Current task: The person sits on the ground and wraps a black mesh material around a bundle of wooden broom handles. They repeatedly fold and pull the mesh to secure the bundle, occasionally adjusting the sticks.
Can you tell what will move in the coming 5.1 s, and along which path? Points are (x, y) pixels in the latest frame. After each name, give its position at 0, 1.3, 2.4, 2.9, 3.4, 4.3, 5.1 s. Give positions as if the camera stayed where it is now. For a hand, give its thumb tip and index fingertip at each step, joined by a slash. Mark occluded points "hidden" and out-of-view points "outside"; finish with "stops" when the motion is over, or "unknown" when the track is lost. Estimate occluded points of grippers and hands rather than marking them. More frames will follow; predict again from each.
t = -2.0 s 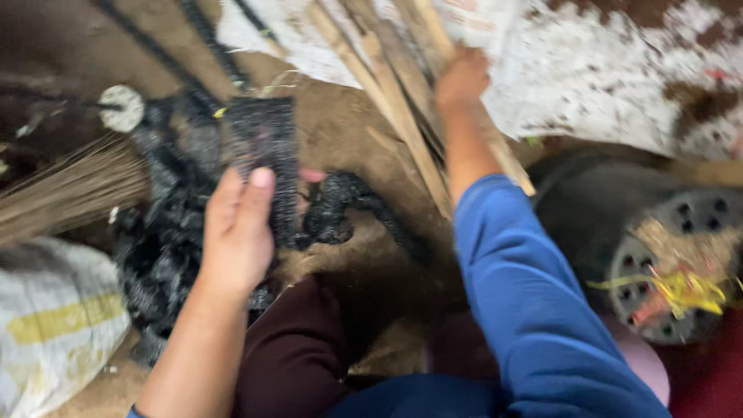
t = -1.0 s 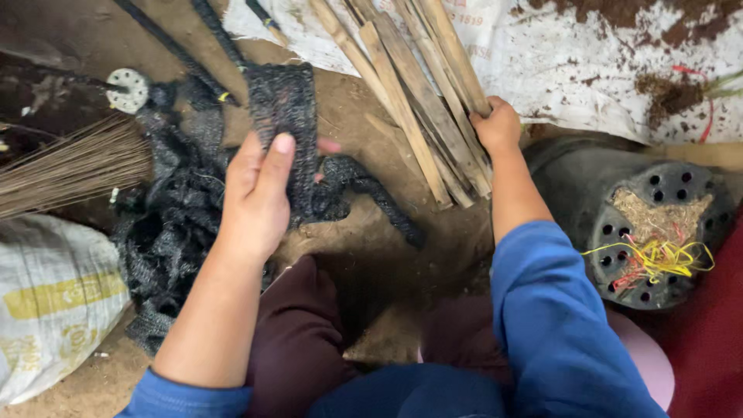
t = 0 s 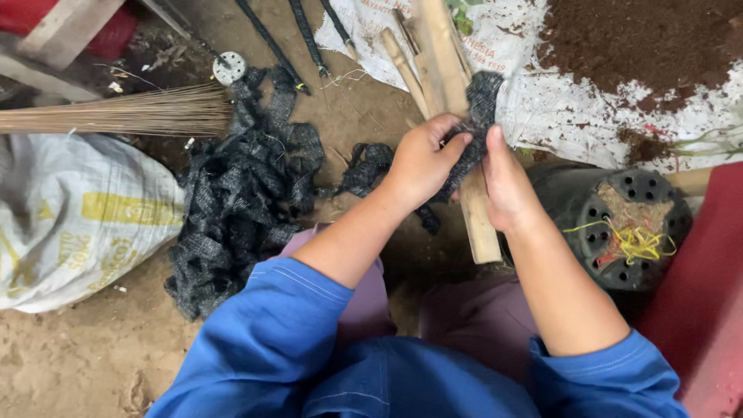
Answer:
black mesh strip: (474, 128) (484, 117) (463, 104) (450, 113) (436, 96) (437, 101) (444, 105)
flat wooden slat: (457, 122) (427, 82) (451, 140) (444, 142) (435, 132) (428, 147) (429, 151)
left hand: (469, 138)/(474, 131) (428, 96)/(442, 86) (446, 132)/(447, 113) (436, 129)/(440, 109) (426, 103)/(437, 95) (421, 101)/(436, 90) (418, 95)/(428, 108)
right hand: (495, 129)/(457, 140) (504, 100)/(499, 89) (460, 111)/(479, 73) (452, 110)/(460, 82) (444, 109)/(455, 112) (448, 102)/(459, 98) (436, 107)/(448, 85)

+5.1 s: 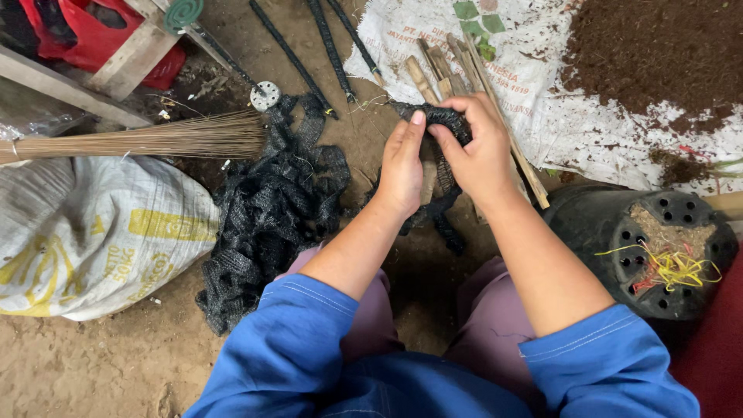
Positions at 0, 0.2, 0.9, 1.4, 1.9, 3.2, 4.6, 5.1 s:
black mesh strip: (443, 125) (444, 122) (449, 122) (444, 134) (372, 134) (460, 212) (439, 143) (446, 138)
flat wooden slat: (428, 172) (428, 172) (425, 171) (415, 159) (346, 148) (446, 249) (428, 199) (430, 189)
left hand: (417, 115)/(428, 128) (422, 116)/(393, 92) (432, 118)/(445, 96) (413, 117)/(421, 100) (321, 66)/(318, 45) (476, 172)/(495, 166) (434, 138)/(439, 133) (433, 161)/(426, 143)
right hand: (434, 127)/(446, 106) (437, 128)/(443, 112) (438, 127)/(437, 116) (455, 119)/(452, 128) (405, 217)/(401, 211) (403, 219)/(376, 246) (442, 158)/(449, 154) (449, 152)/(458, 150)

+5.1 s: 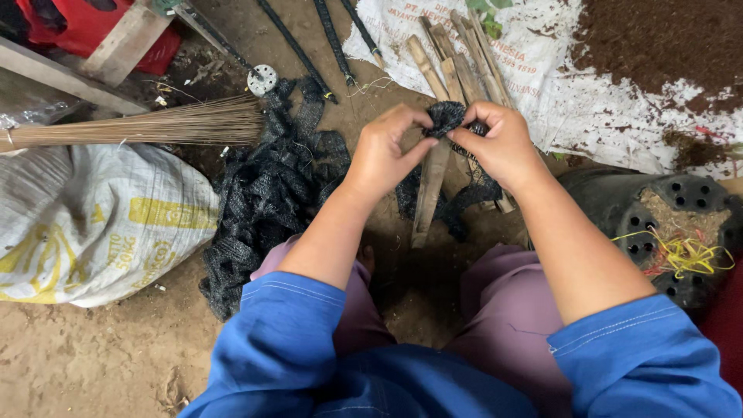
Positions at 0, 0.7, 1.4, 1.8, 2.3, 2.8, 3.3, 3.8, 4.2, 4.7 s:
black mesh strip: (448, 121) (443, 118) (455, 124) (454, 126) (408, 109) (433, 130) (437, 118) (442, 117) (413, 113) (340, 127)
flat wooden slat: (432, 174) (430, 171) (429, 173) (425, 173) (426, 203) (431, 172) (422, 182) (400, 182) (352, 150) (365, 132)
left hand: (434, 145)/(427, 126) (419, 121)/(410, 112) (430, 121)/(430, 110) (423, 113)/(415, 109) (410, 106)/(395, 110) (424, 114)/(416, 86) (427, 130)/(410, 129) (393, 106)/(382, 108) (332, 74)/(315, 82) (301, 59)/(285, 73)
right hand: (451, 135)/(460, 133) (443, 133)/(461, 131) (458, 143)/(458, 122) (460, 135)/(469, 133) (405, 161)/(429, 139) (432, 151)/(445, 140) (442, 147)/(441, 136) (487, 129)/(495, 131) (498, 163)/(511, 147) (390, 247)/(370, 214)

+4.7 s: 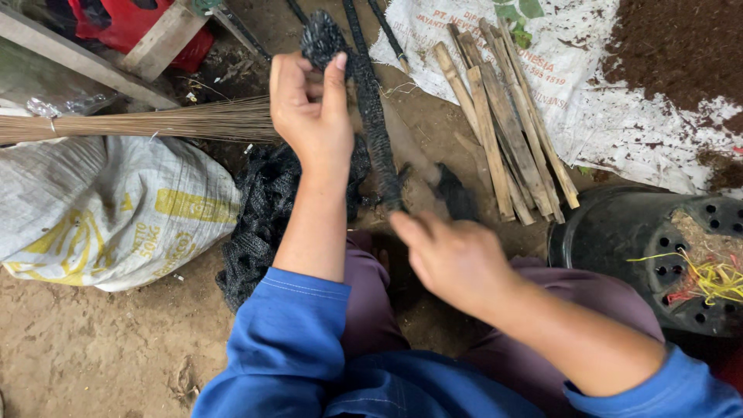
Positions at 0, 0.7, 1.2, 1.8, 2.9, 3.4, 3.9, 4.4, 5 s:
black mesh strip: (374, 128) (395, 111) (407, 111) (453, 121) (437, 85) (400, 72) (468, 114) (439, 115) (419, 116)
flat wooden slat: (397, 134) (447, 162) (446, 155) (482, 177) (449, 135) (420, 126) (448, 154) (443, 179) (414, 142)
left hand: (340, 59)/(324, 72) (377, 88)/(380, 91) (383, 91)/(383, 78) (440, 111)/(437, 82) (448, 91)/(420, 109) (423, 81)/(398, 98) (440, 133)/(457, 93) (442, 146)/(456, 101) (410, 90)/(399, 58)
right hand: (414, 249)/(397, 215) (375, 238)/(380, 232) (426, 227)/(422, 220) (446, 131)/(426, 139) (459, 121)/(473, 116) (424, 146)/(438, 133) (466, 150)/(461, 118) (453, 166)/(444, 138) (484, 159)/(495, 148)

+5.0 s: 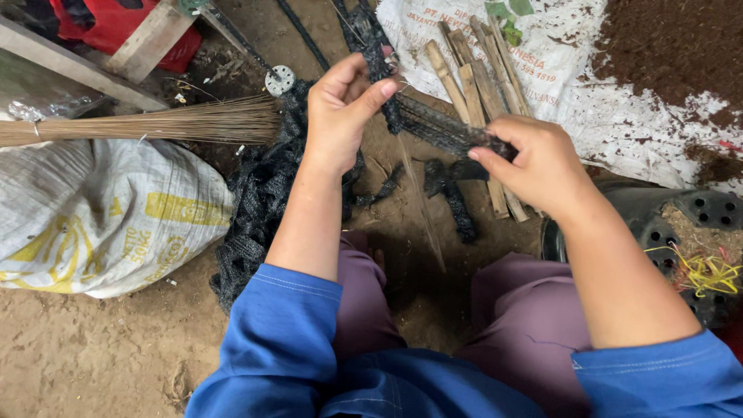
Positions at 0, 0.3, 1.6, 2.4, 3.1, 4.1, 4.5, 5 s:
black mesh strip: (406, 114) (374, 73) (377, 118) (415, 109) (436, 94) (459, 94) (436, 96) (455, 90)
flat wooden slat: (402, 139) (393, 142) (400, 149) (442, 136) (422, 137) (367, 114) (377, 106) (430, 135)
left hand: (396, 87)/(385, 55) (396, 74)/(371, 57) (353, 82)/(340, 88) (428, 135)/(426, 69) (421, 127)/(414, 127) (353, 81)/(353, 77) (366, 81)/(368, 71) (437, 124)/(431, 118)
right hand: (472, 155)/(483, 145) (462, 184)/(464, 181) (394, 196)/(418, 183) (456, 161)/(471, 152) (493, 176)/(503, 172) (659, 129)/(694, 98) (625, 205)/(638, 158) (451, 155)/(449, 143)

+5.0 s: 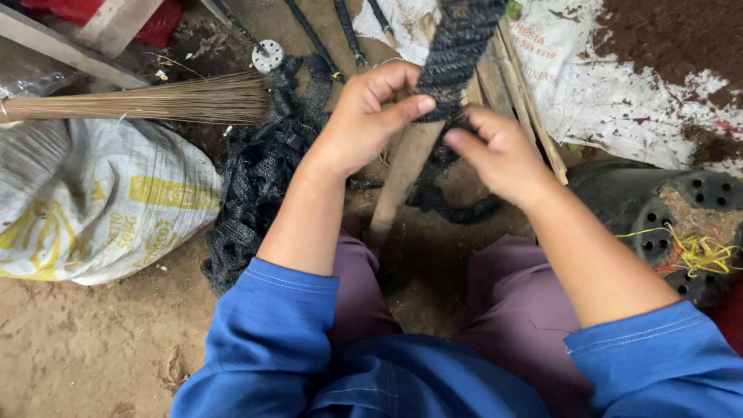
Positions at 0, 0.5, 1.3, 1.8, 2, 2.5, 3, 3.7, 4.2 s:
black mesh strip: (450, 70) (436, 76) (398, 49) (416, 58) (471, 65) (417, 90) (392, 86) (351, 58) (353, 71)
flat wooden slat: (425, 118) (424, 114) (412, 85) (436, 91) (459, 107) (423, 132) (400, 122) (386, 118) (376, 110)
left hand: (432, 106)/(425, 100) (426, 92)/(410, 94) (420, 81)/(394, 90) (427, 95)/(386, 59) (429, 114)/(440, 67) (424, 162)/(445, 113) (396, 102)/(401, 69) (392, 57)/(362, 25) (340, 68)/(347, 57)
right hand: (446, 139)/(445, 126) (476, 130)/(496, 119) (415, 128)/(433, 132) (451, 116)/(471, 108) (473, 124)/(489, 115) (447, 153)/(440, 123) (457, 136)/(471, 132) (418, 168)/(426, 162) (401, 176)/(412, 152)

